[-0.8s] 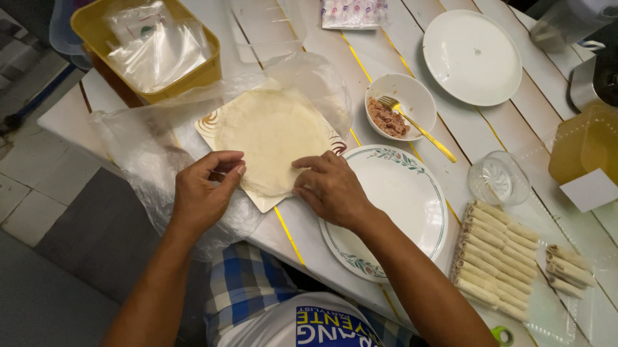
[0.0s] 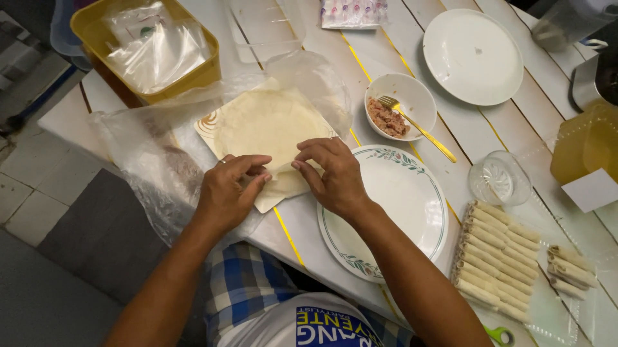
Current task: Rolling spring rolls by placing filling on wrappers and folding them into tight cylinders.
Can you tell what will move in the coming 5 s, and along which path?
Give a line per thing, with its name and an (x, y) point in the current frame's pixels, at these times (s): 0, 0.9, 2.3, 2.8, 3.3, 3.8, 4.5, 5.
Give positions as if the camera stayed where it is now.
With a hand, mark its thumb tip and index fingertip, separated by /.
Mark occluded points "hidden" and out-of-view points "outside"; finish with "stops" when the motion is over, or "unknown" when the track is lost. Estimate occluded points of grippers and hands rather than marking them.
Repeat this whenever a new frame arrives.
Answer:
thin round spring roll wrapper: (271, 133) (272, 129) (276, 123) (286, 125) (283, 126) (283, 139) (272, 138) (264, 130)
left hand: (267, 178)/(270, 161) (270, 165)/(271, 153) (297, 160)/(293, 140) (285, 146)/(293, 127) (287, 135)/(297, 118) (280, 133)/(300, 119) (271, 122)/(283, 115) (262, 109)/(271, 101)
right hand: (299, 159)/(299, 162) (321, 162)/(321, 161) (297, 160)/(304, 146) (284, 179)/(284, 160) (300, 167)/(305, 142) (302, 169)/(306, 147) stops

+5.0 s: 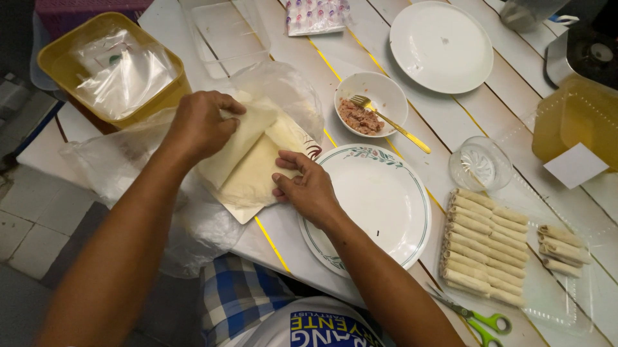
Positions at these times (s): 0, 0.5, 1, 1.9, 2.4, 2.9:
thin round spring roll wrapper: (238, 141) (228, 136) (221, 140) (208, 132) (195, 132) (198, 138)
left hand: (233, 120)/(241, 112) (216, 113)/(225, 103) (208, 128)/(222, 108) (172, 123)/(196, 96) (161, 117)/(178, 89) (179, 123)/(197, 97)

